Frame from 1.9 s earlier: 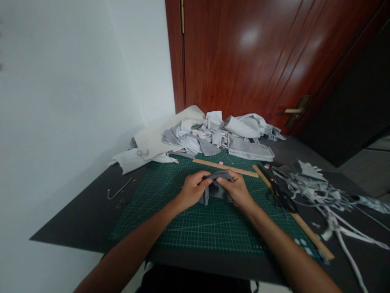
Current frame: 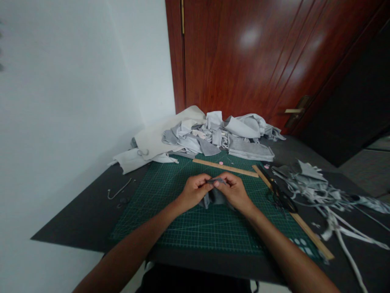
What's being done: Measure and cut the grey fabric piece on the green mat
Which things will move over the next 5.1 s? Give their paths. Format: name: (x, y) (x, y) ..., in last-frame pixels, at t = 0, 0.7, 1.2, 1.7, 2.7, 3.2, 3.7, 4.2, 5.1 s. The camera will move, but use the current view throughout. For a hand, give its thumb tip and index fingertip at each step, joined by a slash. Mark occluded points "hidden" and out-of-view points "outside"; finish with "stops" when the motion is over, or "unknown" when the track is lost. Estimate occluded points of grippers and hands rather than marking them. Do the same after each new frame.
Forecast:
grey fabric piece: (216, 195) (215, 194) (216, 194) (216, 195) (217, 196) (215, 196) (215, 194) (213, 175) (203, 206)
left hand: (217, 184)/(214, 186) (215, 182)/(213, 181) (214, 180)/(215, 179) (216, 183)/(217, 177) (217, 183)/(217, 178) (216, 181)/(217, 179) (215, 180)/(215, 178) (183, 154)/(186, 158) (202, 169)/(204, 175)
right hand: (214, 182)/(214, 185) (215, 178)/(215, 177) (216, 179)/(217, 180) (214, 180)/(216, 180) (214, 180)/(218, 175) (212, 180)/(215, 179) (216, 179)/(216, 180) (246, 159)/(248, 164) (199, 199)/(202, 189)

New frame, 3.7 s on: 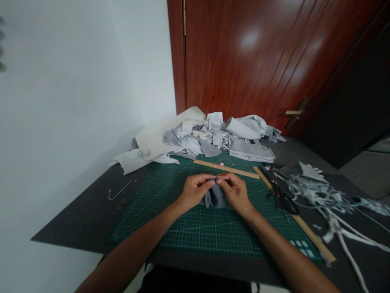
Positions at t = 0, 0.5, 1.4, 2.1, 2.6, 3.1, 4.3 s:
grey fabric piece: (216, 195) (214, 176) (205, 207) (205, 207) (205, 207) (212, 211) (212, 205)
left hand: (216, 182)/(216, 179) (184, 155)/(187, 159) (203, 170)/(205, 177) (202, 171)/(207, 176) (204, 172)/(207, 176) (215, 184)/(213, 177) (214, 180)/(210, 182)
right hand: (217, 180)/(217, 182) (247, 161)/(249, 165) (200, 200)/(203, 191) (205, 189)/(205, 190) (207, 192)/(203, 191) (212, 188)/(213, 194) (213, 182)/(214, 184)

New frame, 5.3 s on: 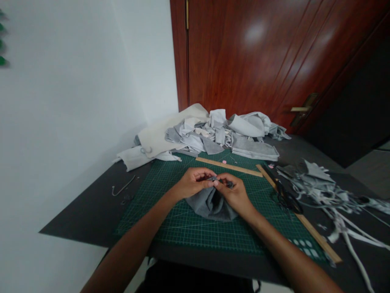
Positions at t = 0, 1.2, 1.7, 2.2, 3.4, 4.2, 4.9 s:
grey fabric piece: (212, 203) (215, 177) (212, 184) (212, 195) (212, 200) (214, 199) (212, 191)
left hand: (217, 185)/(215, 179) (183, 152)/(182, 157) (181, 157)/(181, 161) (184, 167)/(186, 167) (194, 172)/(197, 172) (195, 173)/(197, 175) (188, 159)/(189, 161)
right hand: (213, 182)/(214, 183) (250, 154)/(249, 167) (239, 169)/(239, 168) (230, 183)/(228, 182) (225, 175)/(228, 171) (243, 178)/(243, 179) (241, 173)/(235, 169)

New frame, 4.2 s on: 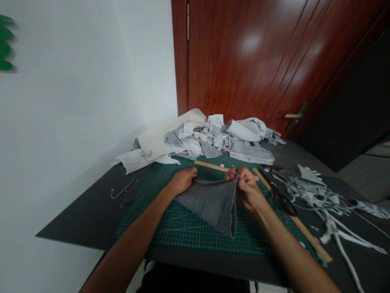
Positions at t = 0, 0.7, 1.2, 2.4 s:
grey fabric piece: (213, 202) (211, 193) (202, 186) (205, 227)
left hand: (194, 176)/(196, 178) (188, 162)/(188, 165) (180, 156)/(180, 159) (213, 194)/(211, 191)
right hand: (240, 180)/(240, 182) (238, 176)/(232, 172) (225, 181)/(223, 173) (208, 198)/(210, 200)

